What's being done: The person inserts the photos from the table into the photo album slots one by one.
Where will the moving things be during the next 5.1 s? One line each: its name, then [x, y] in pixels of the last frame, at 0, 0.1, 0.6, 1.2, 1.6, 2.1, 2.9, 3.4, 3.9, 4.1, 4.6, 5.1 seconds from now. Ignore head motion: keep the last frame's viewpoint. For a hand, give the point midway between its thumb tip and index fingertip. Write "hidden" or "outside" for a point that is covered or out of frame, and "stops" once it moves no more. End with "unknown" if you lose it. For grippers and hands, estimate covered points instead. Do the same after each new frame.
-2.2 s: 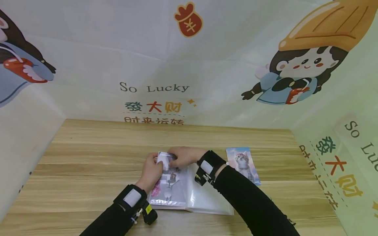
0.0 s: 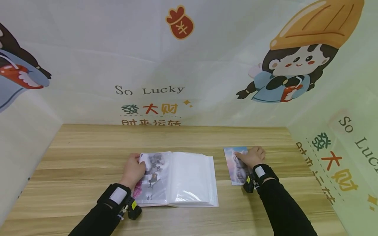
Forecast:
pastel pink and blue kitten photo: [239, 165] [239, 165] [238, 165] [230, 161] [223, 157] [208, 129] [184, 124] [185, 130] [182, 137] [187, 138] [192, 138] [191, 141]
left hand: [140, 156] [140, 155] [167, 157] [172, 161] stops
right hand: [239, 147] [239, 147] [237, 148] [226, 145] [221, 137] [206, 113] [196, 119] [197, 124] [190, 133] [196, 131] [200, 126] [198, 127]

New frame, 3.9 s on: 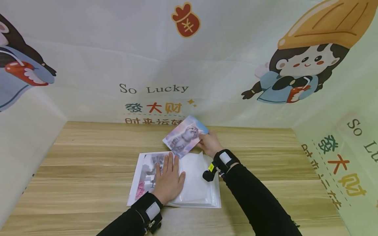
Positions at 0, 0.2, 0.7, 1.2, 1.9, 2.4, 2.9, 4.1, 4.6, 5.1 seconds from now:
white photo album: [175, 180] [175, 180] [175, 180] [175, 180] [175, 180] [175, 180] [175, 180] [173, 183] [173, 181] [182, 176]
pastel pink and blue kitten photo: [185, 137] [191, 138] [196, 138] [195, 141] [192, 153] [192, 156] [190, 171] [191, 176] stops
gray cat photo with pink flower: [151, 177] [151, 177] [151, 177] [151, 177] [151, 177] [151, 177] [151, 177] [151, 177] [151, 177] [172, 173]
right hand: [194, 133] [199, 131] [204, 126] [201, 126] [196, 136] [193, 134] [189, 150] [186, 170] [188, 167] [180, 155]

